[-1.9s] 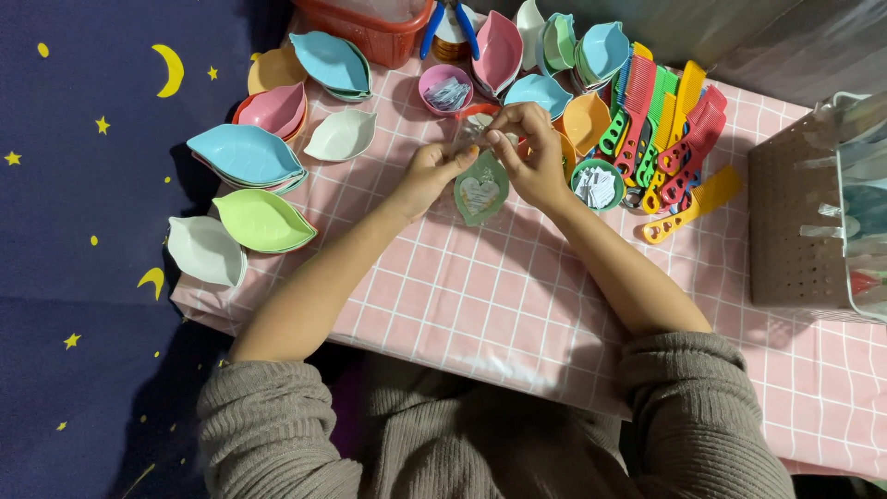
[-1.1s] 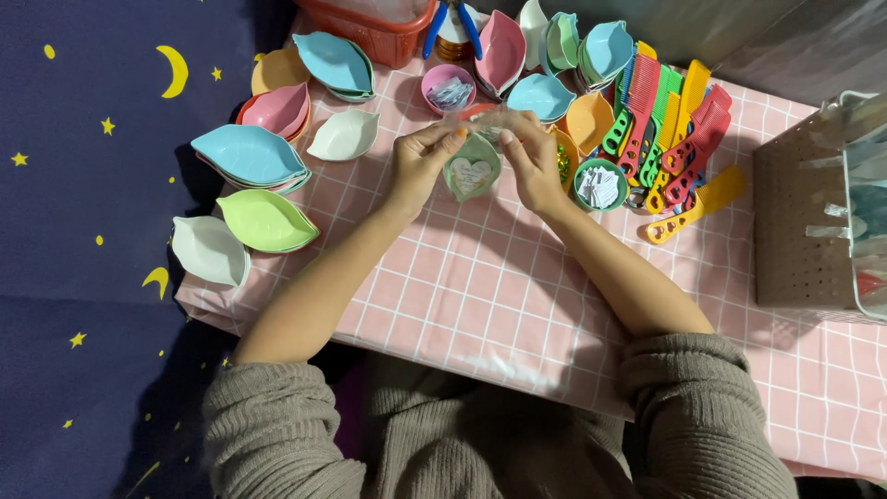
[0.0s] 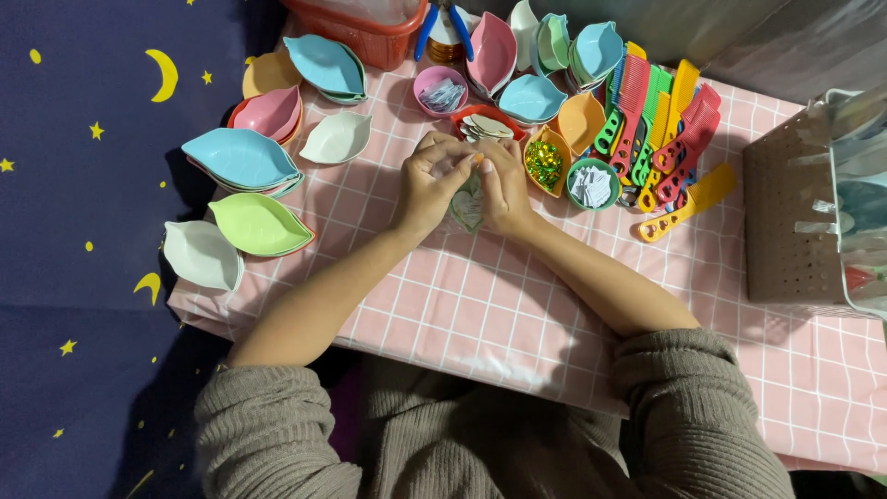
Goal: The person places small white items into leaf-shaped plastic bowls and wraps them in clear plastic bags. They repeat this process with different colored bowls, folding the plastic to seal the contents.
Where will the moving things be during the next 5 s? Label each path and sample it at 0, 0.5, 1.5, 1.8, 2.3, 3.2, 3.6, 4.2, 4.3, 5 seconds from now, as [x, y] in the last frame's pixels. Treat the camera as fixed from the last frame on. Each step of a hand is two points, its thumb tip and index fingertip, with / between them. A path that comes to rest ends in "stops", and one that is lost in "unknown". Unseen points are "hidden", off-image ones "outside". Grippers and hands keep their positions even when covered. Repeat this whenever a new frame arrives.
green leaf bowl in clear plastic bag: [468, 201] [469, 206] [477, 198] [477, 201] [475, 208] [479, 211] [475, 206] [471, 208] [475, 213] [484, 229]
left hand: [478, 156]/[478, 152] [475, 155]/[475, 152] [467, 141]/[463, 125] [474, 150]/[475, 150] [471, 148]/[471, 146] [474, 148]/[466, 132] [486, 165]/[491, 152] [474, 175]/[477, 169] [473, 176]/[478, 168] [483, 206]/[489, 193]
right hand: [487, 158]/[468, 169] [482, 155]/[473, 163] [489, 151]/[479, 158] [483, 153]/[481, 167] [474, 163]/[467, 170] [465, 166]/[465, 173] [487, 157]/[453, 146] [460, 176]/[445, 162] [463, 179]/[458, 162] [477, 148]/[478, 171]

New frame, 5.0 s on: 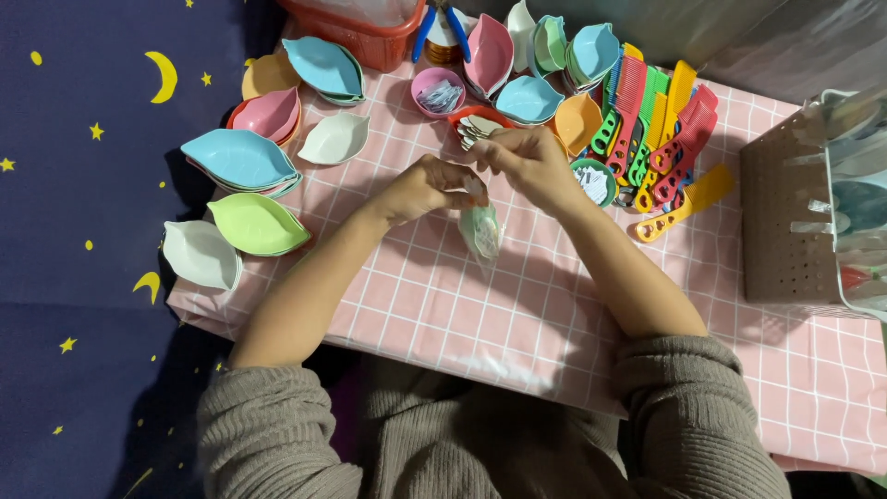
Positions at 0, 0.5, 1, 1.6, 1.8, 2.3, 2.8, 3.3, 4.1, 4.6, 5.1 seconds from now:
green leaf bowl in clear plastic bag: [480, 229] [478, 204] [469, 204] [469, 205] [468, 207] [475, 199] [474, 194] [469, 200] [466, 208] [454, 205] [449, 188]
shiny green twist tie: hidden hidden hidden hidden hidden [511, 116] [472, 160] [466, 162] [459, 169] [459, 175] [466, 153]
left hand: [479, 206]/[484, 193] [470, 171]/[472, 175] [466, 159]/[467, 168] [473, 169]/[478, 169] [473, 169]/[478, 170] [465, 168]/[469, 164] [466, 156]/[468, 154] [464, 154]/[466, 147] [466, 167]/[451, 138] [467, 177]/[449, 141] [459, 150]/[455, 143]
right hand: [471, 148]/[472, 171] [541, 156]/[545, 155] [538, 161]/[542, 162] [545, 154]/[556, 154] [548, 151]/[557, 151] [515, 121]/[524, 113] [476, 154]/[489, 149] [466, 159]/[494, 135] [457, 177]/[462, 158] [458, 186]/[462, 174] [461, 161]/[468, 155]

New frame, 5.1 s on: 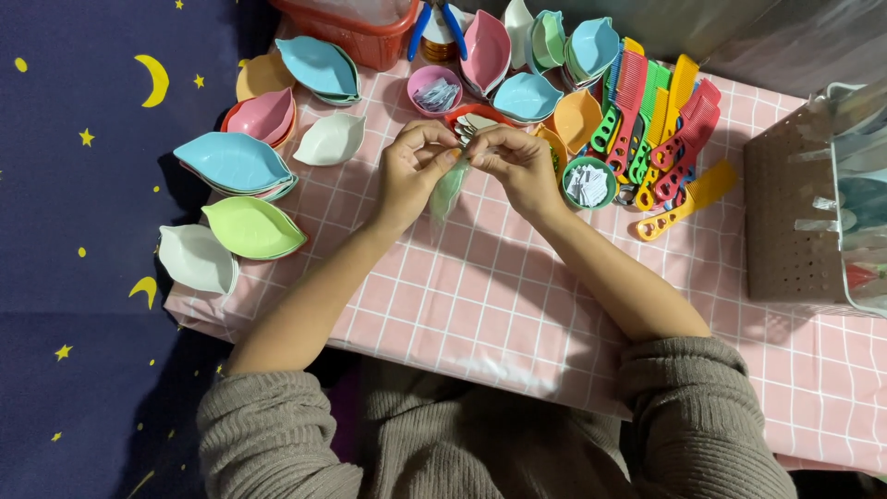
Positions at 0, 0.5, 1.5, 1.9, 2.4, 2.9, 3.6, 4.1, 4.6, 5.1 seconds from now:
green leaf bowl in clear plastic bag: [448, 187] [457, 182] [456, 167] [459, 159] [464, 160] [452, 155] [463, 190] [469, 199] [469, 188] [464, 191]
left hand: [457, 148]/[453, 141] [461, 149]/[463, 153] [481, 166]/[468, 151] [471, 158]/[477, 154] [481, 158]/[475, 163] [473, 154]/[479, 151] [462, 151]/[460, 145] [475, 169]/[459, 144] [455, 154]/[448, 131] [437, 125]/[448, 128]
right hand: [459, 159]/[466, 154] [463, 155]/[471, 153] [478, 141]/[486, 126] [478, 139]/[487, 125] [486, 138]/[492, 125] [479, 133]/[484, 121] [474, 139]/[480, 128] [465, 149]/[473, 135] [464, 151]/[461, 126] [454, 168]/[451, 140]

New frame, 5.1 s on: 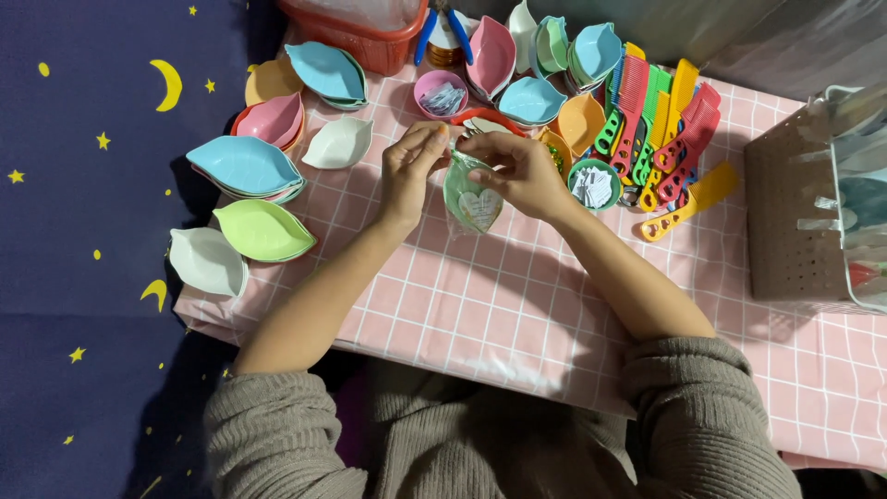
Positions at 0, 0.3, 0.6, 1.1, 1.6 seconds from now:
green leaf bowl in clear plastic bag: [473, 194] [459, 210] [492, 238] [697, 237] outside
shiny green twist tie: [456, 154] [483, 181] [502, 201] [757, 221] hidden
left hand: [447, 129]/[457, 133] [471, 151]/[474, 144] [485, 171]/[491, 155] [491, 188]/[497, 181] [487, 190]/[497, 187]
right hand: [462, 172]/[459, 144] [464, 186]/[464, 162] [498, 211]/[499, 192] [742, 233]/[753, 213] outside

